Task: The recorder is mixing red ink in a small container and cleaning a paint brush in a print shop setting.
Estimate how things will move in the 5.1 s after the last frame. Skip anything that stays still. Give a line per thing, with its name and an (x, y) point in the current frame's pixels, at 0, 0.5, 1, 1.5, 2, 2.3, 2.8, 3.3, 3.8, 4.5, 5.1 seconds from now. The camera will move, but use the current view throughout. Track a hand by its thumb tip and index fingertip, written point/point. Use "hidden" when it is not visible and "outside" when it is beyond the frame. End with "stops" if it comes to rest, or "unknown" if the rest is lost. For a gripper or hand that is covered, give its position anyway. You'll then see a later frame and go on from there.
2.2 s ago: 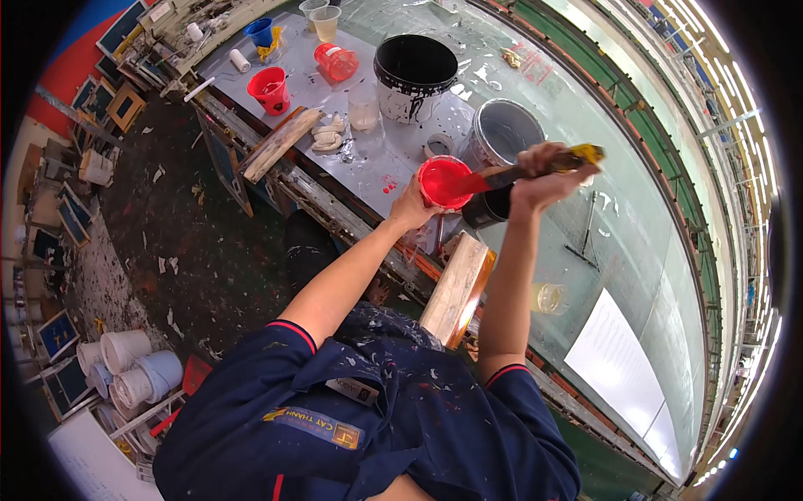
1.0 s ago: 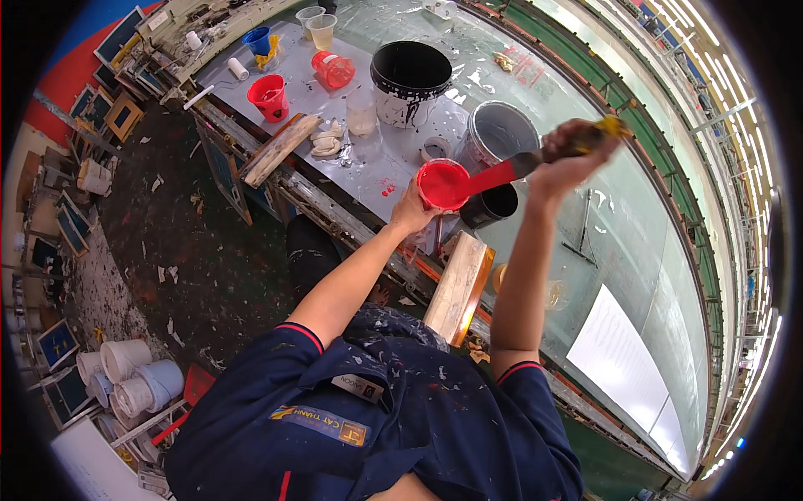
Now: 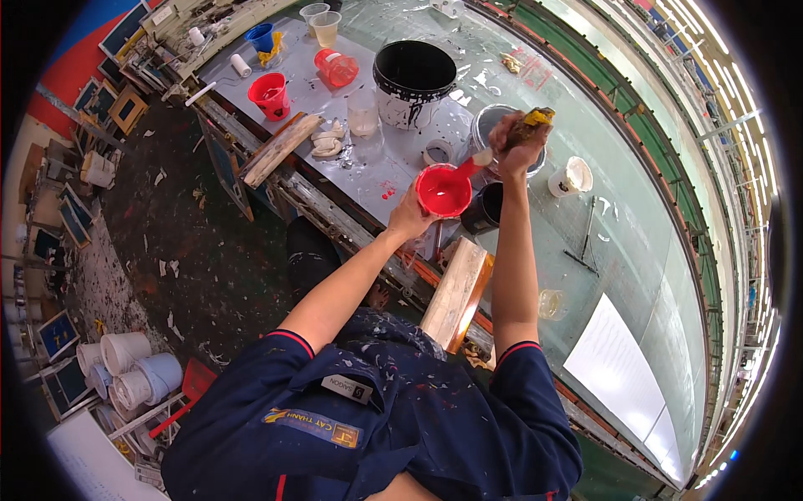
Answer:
ink spatula with yellow-taped handle: (498, 148) (518, 166) (495, 185) (491, 223) stops
left hand: (440, 216)/(424, 173) (438, 216)/(421, 173) (445, 217)/(425, 173) (432, 221)/(403, 174) (362, 236)/(363, 222) (356, 233)/(354, 223) (359, 230)/(356, 225) (360, 234)/(358, 230) (366, 219)/(355, 218) (369, 219)/(362, 217) (369, 223)/(357, 201)
right hand: (552, 126)/(508, 125) (586, 166)/(534, 141) (526, 174)/(503, 162) (514, 244)/(521, 211) outside outside outside outside outside (513, 325)/(510, 330) (504, 342)/(501, 349)

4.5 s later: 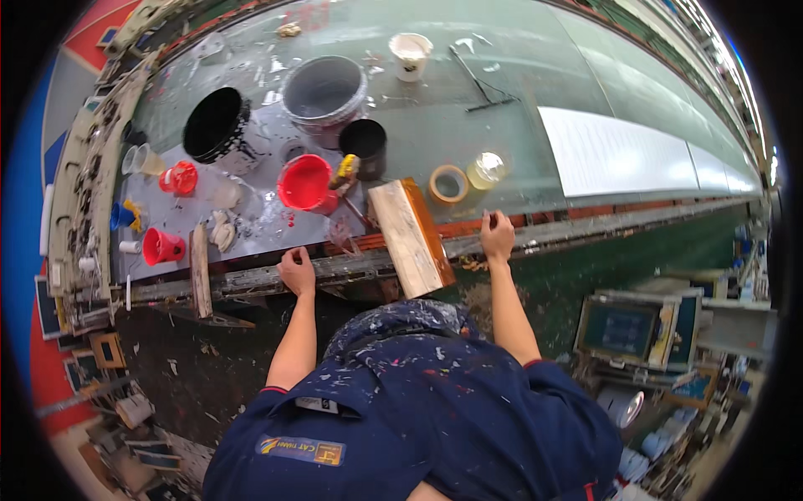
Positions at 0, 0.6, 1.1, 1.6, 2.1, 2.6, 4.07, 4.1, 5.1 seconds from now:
left hand: (303, 249)/(297, 252) (305, 252)/(281, 247) (309, 262)/(282, 250) (309, 257)/(279, 247) (321, 256)/(300, 240) (331, 247)/(315, 234) (318, 246)/(306, 239) (318, 247)/(307, 239) (318, 238)/(312, 240)
right hand: (486, 213)/(491, 218) (498, 231)/(502, 238) (504, 236)/(507, 246) (502, 230)/(506, 239) stops

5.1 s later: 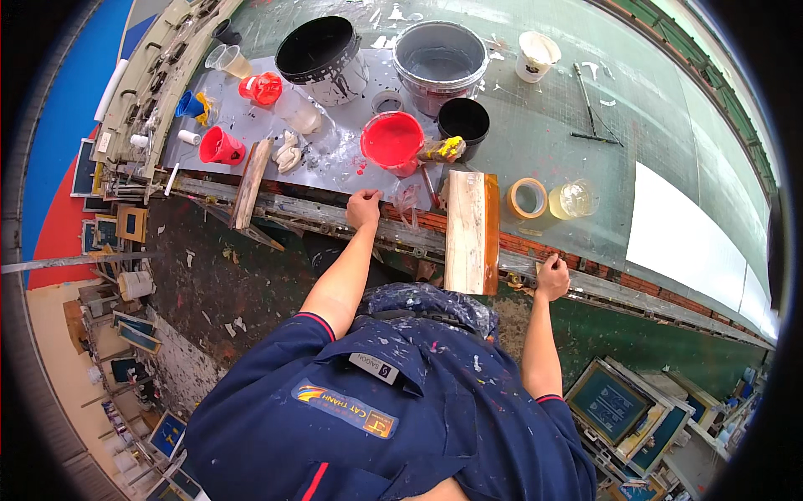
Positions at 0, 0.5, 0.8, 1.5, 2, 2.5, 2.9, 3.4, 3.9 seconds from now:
clear plastic cup smeared with red ink: (261, 89) (261, 89) (261, 89) (261, 89) (261, 89) (261, 89) (260, 91) (250, 102) (234, 100)
left hand: (380, 194)/(374, 192) (381, 194)/(375, 193) (379, 193)/(374, 194) (380, 191)/(374, 189) (380, 192)/(375, 192) (271, 132)/(263, 137) (268, 103)/(251, 99) (256, 100)/(249, 102) (222, 125)/(224, 128)
right hand: (556, 255)/(555, 263) (556, 255)/(554, 266) (556, 255)/(555, 264) (556, 255)/(555, 263) (556, 256)/(556, 262) (558, 259)/(557, 267) (564, 271)/(562, 286) (560, 268)/(560, 279) (562, 262)/(562, 271)

